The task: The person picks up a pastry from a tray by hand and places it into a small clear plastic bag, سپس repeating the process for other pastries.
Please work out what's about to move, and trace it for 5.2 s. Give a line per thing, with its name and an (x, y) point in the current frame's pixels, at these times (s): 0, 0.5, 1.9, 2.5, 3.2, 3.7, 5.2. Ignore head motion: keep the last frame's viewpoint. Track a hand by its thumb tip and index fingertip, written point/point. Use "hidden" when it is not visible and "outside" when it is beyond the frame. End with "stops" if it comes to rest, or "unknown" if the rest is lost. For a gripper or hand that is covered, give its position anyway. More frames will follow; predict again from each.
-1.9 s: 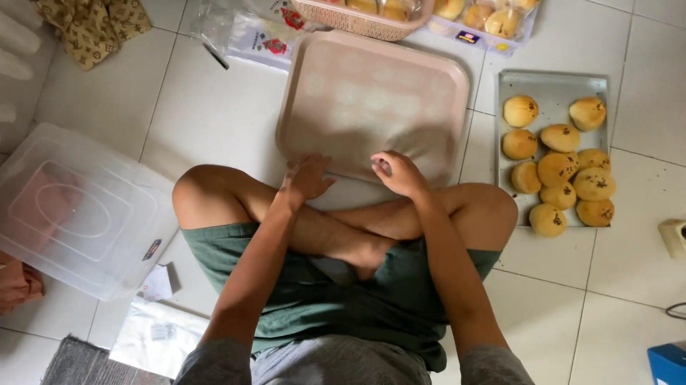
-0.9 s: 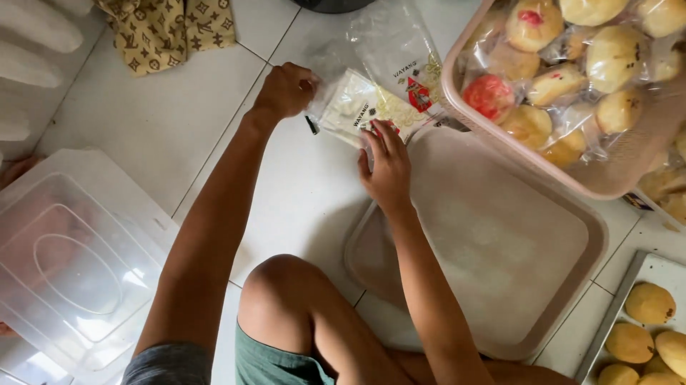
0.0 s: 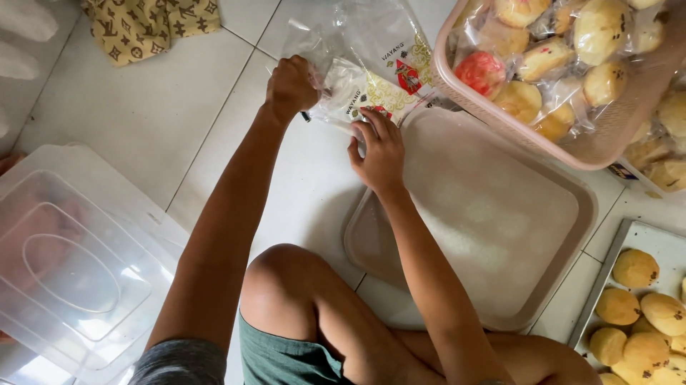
small clear plastic bag: (319, 80) (335, 82) (320, 128) (447, 292) outside outside outside
left hand: (311, 89)/(307, 82) (318, 79)/(316, 82) (235, 108)/(253, 118) (451, 331)/(420, 274) outside outside outside
right hand: (355, 139)/(355, 126) (357, 139)/(358, 127) (349, 183)/(376, 140) (508, 338)/(488, 333) outside outside outside

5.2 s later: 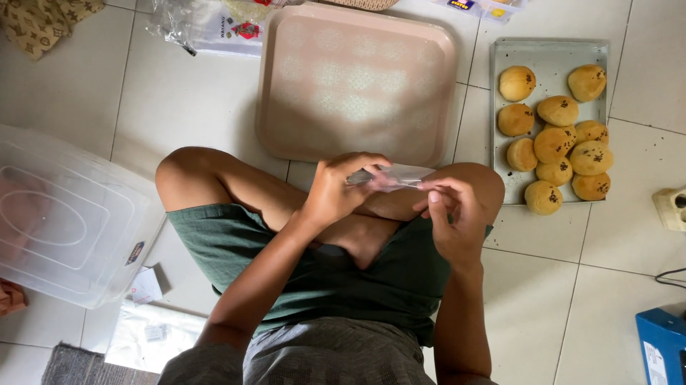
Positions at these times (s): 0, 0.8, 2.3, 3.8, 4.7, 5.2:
round golden pastry: (517, 82) (517, 82) (517, 82) (517, 82) (517, 82) (545, 91)
small clear plastic bag: (392, 179) (393, 174) (408, 175) (415, 184) (525, 108) (519, 98)
left hand: (384, 184)/(392, 164) (374, 186)/(354, 117) (371, 168)/(358, 118) (411, 196)/(439, 172) (509, 131)/(531, 88) (512, 124)/(521, 80)
right hand: (435, 192)/(435, 179) (410, 200)/(414, 195) (417, 189)/(433, 195) (411, 202)/(429, 182) (552, 119)/(585, 93) (533, 109)/(563, 79)

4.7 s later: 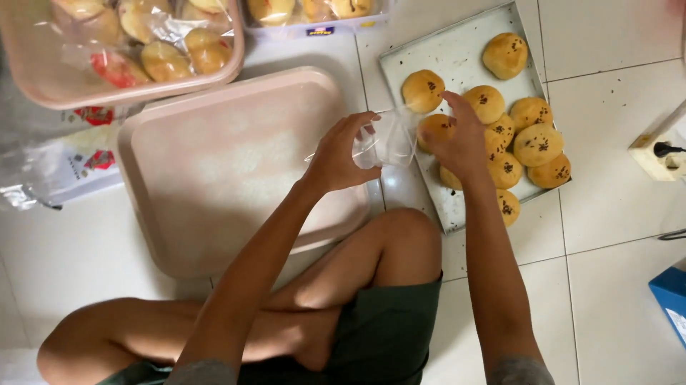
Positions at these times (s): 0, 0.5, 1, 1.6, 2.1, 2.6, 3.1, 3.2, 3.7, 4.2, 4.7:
round golden pastry: (422, 91) (416, 93) (427, 128) (367, 228) (307, 231) (265, 222) (269, 198) (270, 198) (322, 175) (378, 218) (340, 254)
small clear plastic bag: (381, 141) (372, 131) (338, 180) (318, 244) (289, 281) (249, 285) (259, 258) (259, 258) (306, 231) (337, 255) (348, 252)
left hand: (377, 170)/(376, 119) (377, 161)/(365, 112) (339, 213)/(329, 153) (329, 272)/(327, 211) (272, 231)/(300, 199) (192, 214)/(231, 186) (176, 213)/(216, 166) (175, 217)/(217, 172) (253, 194)/(272, 174) (310, 215)/(315, 208) (315, 218)/(317, 213)
right hand: (422, 133)/(443, 93) (413, 112)/(429, 72) (418, 172)/(434, 97) (389, 265)/(348, 223) (324, 278)/(286, 219) (284, 266)/(288, 240) (301, 229)/(298, 218) (301, 227)/(299, 219) (347, 212)/(359, 192) (408, 249)/(414, 258) (423, 277)/(439, 299)

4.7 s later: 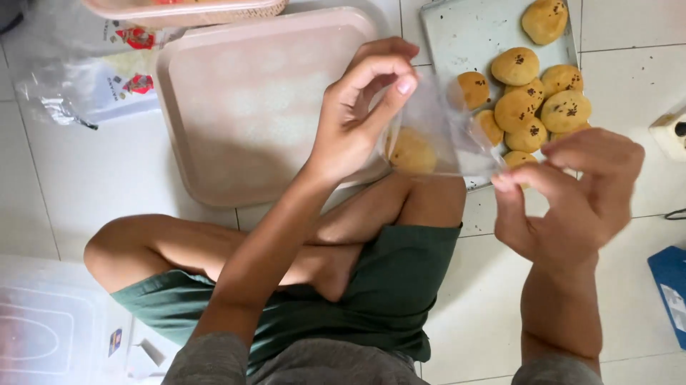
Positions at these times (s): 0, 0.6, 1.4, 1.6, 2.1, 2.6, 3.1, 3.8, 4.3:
round golden pastry: (412, 153) (403, 190) (432, 207) (436, 204) (433, 205) (436, 207) (435, 201) (442, 201) (332, 159)
small clear plastic bag: (434, 130) (394, 130) (440, 207) (438, 212) (447, 184) (443, 201) (436, 201) (442, 200) (338, 157)
left hand: (411, 88)/(415, 82) (412, 195)/(400, 148) (423, 176)/(430, 179) (407, 161)/(422, 157) (439, 178)/(438, 164) (431, 173)/(440, 169) (437, 199)/(435, 160) (431, 206)/(417, 166) (345, 167)/(334, 149)
right hand: (502, 162)/(516, 181) (515, 154)/(534, 123) (472, 195)/(468, 202) (476, 195)/(469, 212) (475, 186)/(480, 185) (480, 189)/(479, 188) (473, 193)/(469, 204) (436, 213)/(445, 188) (345, 180)/(335, 164)

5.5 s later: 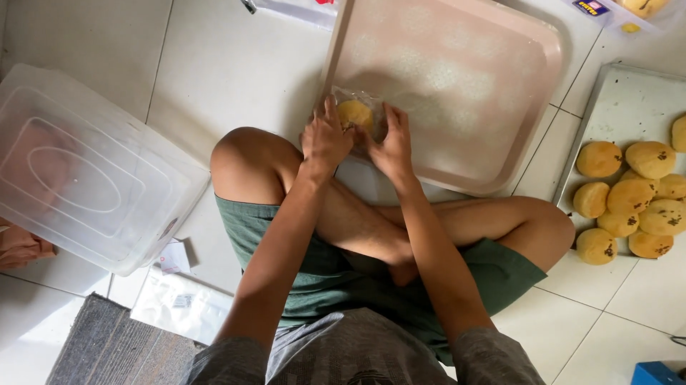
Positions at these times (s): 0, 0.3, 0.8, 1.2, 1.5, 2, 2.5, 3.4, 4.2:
left hand: (351, 131)/(329, 100) (408, 131)/(405, 99) (598, 228)/(609, 203) (592, 202)/(596, 197) (481, 133)/(462, 163) (250, 4)/outside outside outside/(245, 7) outside/(241, 1)
right hand: (354, 127)/(383, 102) (417, 139)/(441, 106) (657, 257)/outside (637, 244)/(661, 234) (564, 154)/(551, 142) (315, 56)/(307, 50) (270, 36)/(267, 11) (284, 51)/(283, 28) (282, 52)/(280, 27)

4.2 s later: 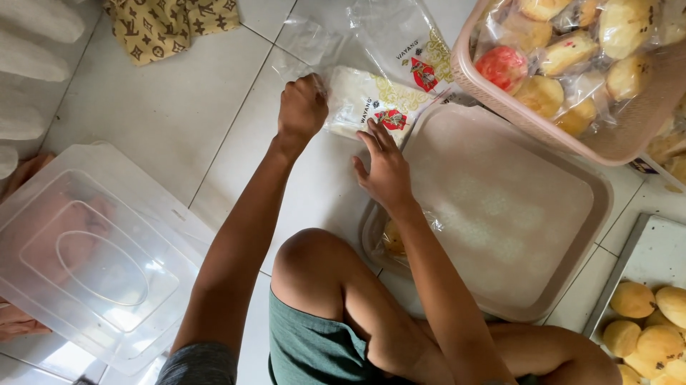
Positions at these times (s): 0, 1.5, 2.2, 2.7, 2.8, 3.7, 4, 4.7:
small clear plastic bag: (330, 91) (198, 79) (381, 266) outside outside outside outside outside
left hand: (315, 94)/(319, 96) (151, 100)/(161, 101) (309, 254)/(315, 245) outside outside outside outside (500, 348)/(465, 303)
right hand: (352, 158)/(356, 134) (349, 167)/(362, 136) (461, 287)/(464, 284) outside outside outside outside outside

